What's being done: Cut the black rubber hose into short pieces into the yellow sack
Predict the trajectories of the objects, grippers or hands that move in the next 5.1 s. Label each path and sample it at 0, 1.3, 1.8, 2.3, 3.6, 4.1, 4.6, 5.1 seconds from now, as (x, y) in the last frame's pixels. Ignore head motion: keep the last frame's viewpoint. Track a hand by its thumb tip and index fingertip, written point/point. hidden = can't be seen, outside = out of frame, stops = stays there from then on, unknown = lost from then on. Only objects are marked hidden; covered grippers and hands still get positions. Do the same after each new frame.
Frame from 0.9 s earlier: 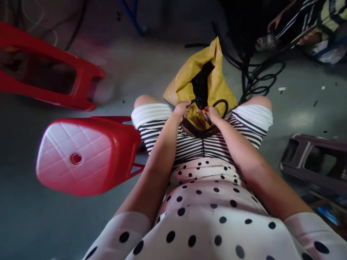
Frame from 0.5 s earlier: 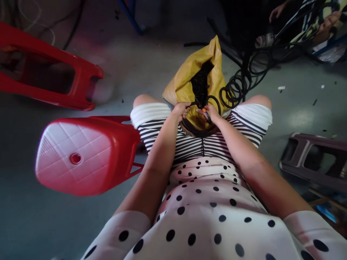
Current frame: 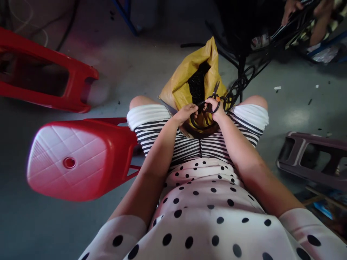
orange-handled scissors: (214, 96) (201, 112) (202, 110) hidden hidden (200, 110) (202, 106) (203, 106)
coiled black rubber hose: (211, 106) (211, 101) (211, 102) (207, 112) (210, 97) stops
left hand: (201, 108)/(198, 110) (191, 103)/(188, 106) (190, 104)/(187, 107) (203, 111)/(198, 114) (184, 91)/(183, 99) (183, 89)/(183, 99) (189, 95)/(187, 102) (188, 94)/(184, 98)
right hand: (204, 99)/(207, 102) (191, 111)/(203, 114) (192, 111)/(203, 113) unknown

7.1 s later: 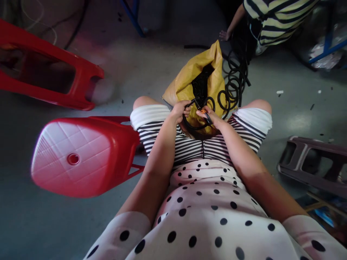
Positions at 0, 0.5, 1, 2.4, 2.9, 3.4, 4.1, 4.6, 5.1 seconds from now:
orange-handled scissors: (203, 111) (204, 113) (203, 114) (210, 105) (207, 109) stops
left hand: (191, 101)/(192, 105) (192, 103)/(193, 107) (195, 104)/(195, 107) (193, 93)/(190, 97) (194, 97)/(192, 100) (195, 105)/(195, 105) (195, 107)/(195, 106) (193, 111)/(196, 108) (190, 101)/(187, 102)
right hand: (193, 112)/(202, 113) (194, 117)/(203, 115) (194, 115)/(204, 113) (202, 101)/(210, 102) (197, 107)/(205, 107) (196, 109)/(206, 112) (194, 111)/(206, 112) (195, 115)/(205, 113) (196, 110)/(205, 112)

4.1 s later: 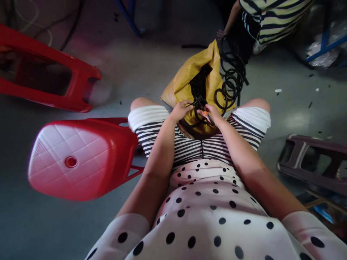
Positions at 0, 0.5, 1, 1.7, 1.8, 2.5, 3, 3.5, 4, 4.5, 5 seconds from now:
orange-handled scissors: (204, 112) (204, 113) (206, 111) (204, 115) (205, 115) (205, 113) (220, 99) (205, 111) (205, 115) stops
coiled black rubber hose: (215, 97) (216, 96) (215, 96) (215, 97) (216, 97) (216, 97) (213, 108) (216, 96) (215, 96) (213, 96) (213, 94)
left hand: (194, 107)/(194, 106) (192, 111)/(195, 108) (189, 101)/(186, 102) (197, 104)/(192, 104) (197, 104)/(192, 104) (196, 105)/(192, 106) (203, 104)/(197, 107) (196, 101)/(192, 103) (198, 105)/(193, 106) (187, 92)/(187, 98) (173, 80)/(179, 86)
right hand: (193, 111)/(205, 112) (195, 115)/(205, 113) (195, 110)/(204, 111) (193, 113)/(204, 115) (193, 114)/(204, 115) (192, 110)/(203, 112) (206, 96)/(212, 99) (194, 112)/(203, 110) (193, 114)/(205, 113) unknown

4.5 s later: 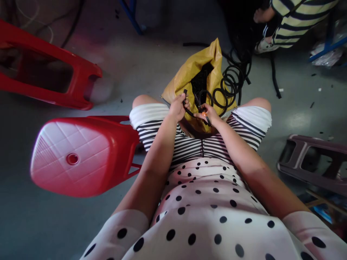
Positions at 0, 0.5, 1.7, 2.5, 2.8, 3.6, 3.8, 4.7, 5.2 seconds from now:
orange-handled scissors: (205, 113) (204, 112) (206, 109) (205, 110) (205, 110) (207, 109) (208, 107) (210, 104) (206, 108)
left hand: (188, 91)/(187, 97) (173, 79)/(179, 85) (197, 99)/(193, 101) (193, 102)/(191, 103) (188, 91)/(186, 97) (192, 91)/(191, 98) (187, 88)/(186, 97) (190, 92)/(187, 100) (195, 94)/(191, 98)

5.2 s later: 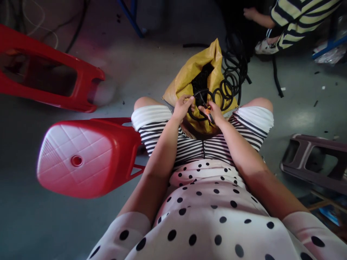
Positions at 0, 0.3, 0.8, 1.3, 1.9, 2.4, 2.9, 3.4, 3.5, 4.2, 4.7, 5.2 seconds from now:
right hand: (196, 106)/(206, 109) (195, 108)/(205, 111) (194, 110)/(205, 112) (192, 109)/(203, 111) (194, 113)/(204, 113) (194, 110)/(203, 113) unknown

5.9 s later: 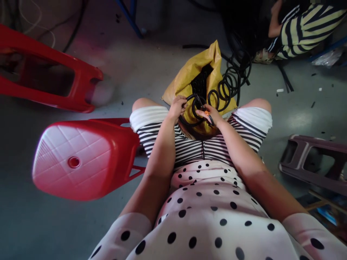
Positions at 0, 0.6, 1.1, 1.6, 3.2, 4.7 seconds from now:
left hand: (187, 101)/(186, 99) (196, 107)/(192, 105) (197, 110)/(193, 107) (196, 107)/(193, 105) (196, 103)/(195, 100) (172, 82)/(177, 87)
right hand: (194, 111)/(203, 113) (192, 114)/(201, 116) (192, 114)/(201, 116) (193, 112)/(202, 116) (194, 109)/(204, 110) (198, 116)/(199, 107)

